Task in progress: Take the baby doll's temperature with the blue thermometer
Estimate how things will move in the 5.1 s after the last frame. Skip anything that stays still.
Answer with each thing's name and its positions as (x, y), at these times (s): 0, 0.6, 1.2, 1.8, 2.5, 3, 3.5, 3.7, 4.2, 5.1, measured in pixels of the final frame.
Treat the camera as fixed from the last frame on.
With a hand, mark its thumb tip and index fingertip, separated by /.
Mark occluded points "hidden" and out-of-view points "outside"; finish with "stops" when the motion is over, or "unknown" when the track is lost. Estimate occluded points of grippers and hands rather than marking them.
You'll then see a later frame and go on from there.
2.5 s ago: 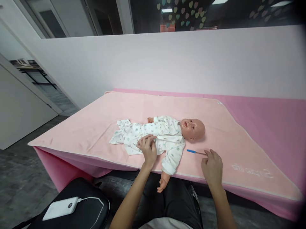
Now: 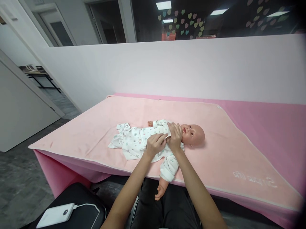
left hand: (164, 139)/(167, 135) (136, 138)/(141, 135) (159, 121)/(157, 126) (155, 120)/(154, 125) (154, 125)/(156, 123) (158, 125)/(156, 123) (155, 126)/(157, 123) (155, 126)/(157, 124) (154, 122)/(156, 123) (151, 122)/(152, 120)
right hand: (171, 133)/(167, 126) (186, 135)/(183, 131) (204, 127)/(193, 127) (203, 129)/(194, 128) (204, 130)/(198, 129) (204, 130)/(197, 129) (207, 128)/(206, 125) (202, 127)/(198, 126) (206, 128)/(202, 127) (202, 127)/(199, 128)

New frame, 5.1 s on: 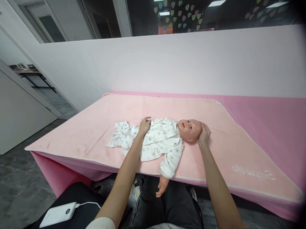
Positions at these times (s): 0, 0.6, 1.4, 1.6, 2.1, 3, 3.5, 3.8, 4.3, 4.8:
blue-tipped thermometer: hidden hidden hidden hidden hidden hidden hidden hidden (174, 125) (200, 154)
left hand: (150, 120)/(151, 118) (151, 120)/(153, 118) (151, 120)/(153, 119) (151, 121)/(153, 119) (152, 120)/(153, 120) (177, 138)/(176, 131) (162, 118)/(163, 116) (161, 118)/(162, 115) (163, 119)/(166, 117) (176, 133)/(174, 132)
right hand: (202, 123)/(199, 124) (202, 123)/(199, 124) (202, 123)/(199, 124) (202, 123)/(199, 124) (206, 123)/(203, 121) (202, 124)/(198, 125) (204, 125)/(201, 124) (175, 128)/(171, 127) (185, 126)/(182, 126) (215, 158)/(213, 158)

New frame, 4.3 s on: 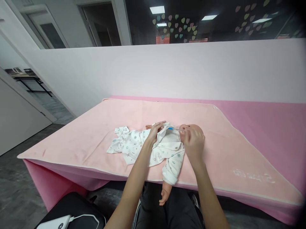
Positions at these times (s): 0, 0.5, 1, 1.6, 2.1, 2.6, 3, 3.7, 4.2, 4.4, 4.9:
blue-tipped thermometer: (176, 129) (202, 158) stops
left hand: (164, 123)/(166, 122) (177, 137)/(175, 136) (169, 129)/(171, 128) (172, 133)/(173, 129) (173, 134)/(173, 132) (173, 134)/(174, 133) (173, 133)/(174, 133) (172, 134)/(173, 135) (172, 136)/(172, 130) stops
right hand: (186, 131)/(184, 131) (217, 161)/(214, 162) (179, 150)/(172, 143) (176, 137)/(172, 134) stops

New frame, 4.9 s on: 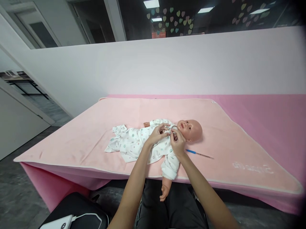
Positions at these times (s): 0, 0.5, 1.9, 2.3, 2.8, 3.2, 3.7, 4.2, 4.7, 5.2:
left hand: (170, 133)/(171, 126) (171, 134)/(171, 127) (159, 141)/(161, 135) (159, 140)/(161, 136) (161, 140)/(161, 139) (162, 140)/(162, 137) (160, 140)/(160, 141) (161, 140)/(160, 139) (158, 139)/(159, 140) (158, 138)/(159, 140)
right hand: (172, 133)/(170, 130) (174, 133)/(171, 130) (174, 133)/(172, 128) (164, 138)/(161, 134) (165, 136)/(163, 137) (165, 137)/(162, 137) (164, 137)/(162, 137) (165, 137)/(162, 137) (162, 140)/(160, 136) (162, 140)/(162, 137)

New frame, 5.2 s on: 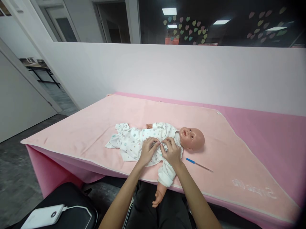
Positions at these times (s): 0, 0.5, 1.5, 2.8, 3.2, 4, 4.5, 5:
left hand: (159, 142)/(160, 143) (160, 143)/(161, 145) (146, 146)/(151, 142) (152, 149)/(154, 146) (152, 149)/(153, 147) (152, 149)/(153, 147) (149, 150)/(152, 151) (150, 151)/(153, 153)
right hand: (162, 144)/(163, 142) (163, 145)/(163, 144) (155, 146)/(154, 142) (157, 146)/(156, 146) (158, 147)/(157, 147) (158, 147)/(157, 147) (189, 154)/(188, 150) (207, 175)/(207, 175)

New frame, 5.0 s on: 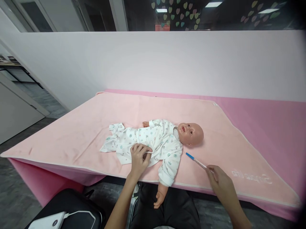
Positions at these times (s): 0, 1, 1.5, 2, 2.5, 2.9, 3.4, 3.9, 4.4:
blue-tipped thermometer: (199, 162) (188, 152) (207, 172) (200, 158) (200, 161) stops
left hand: (149, 152)/(152, 154) (146, 150)/(147, 144) (143, 149)/(144, 148) (166, 139)/(166, 135) (171, 139)/(173, 137) (167, 138)/(169, 136) (169, 140)/(171, 140) (159, 144)/(160, 138) (159, 146)/(161, 144)
right hand: (208, 169)/(208, 170) (205, 142)/(213, 158) (214, 149)/(221, 170) (212, 155)/(209, 166) (186, 146)/(181, 137) (172, 138)/(167, 132) (173, 138)/(171, 132) (174, 138)/(172, 136) (164, 146)/(158, 140)

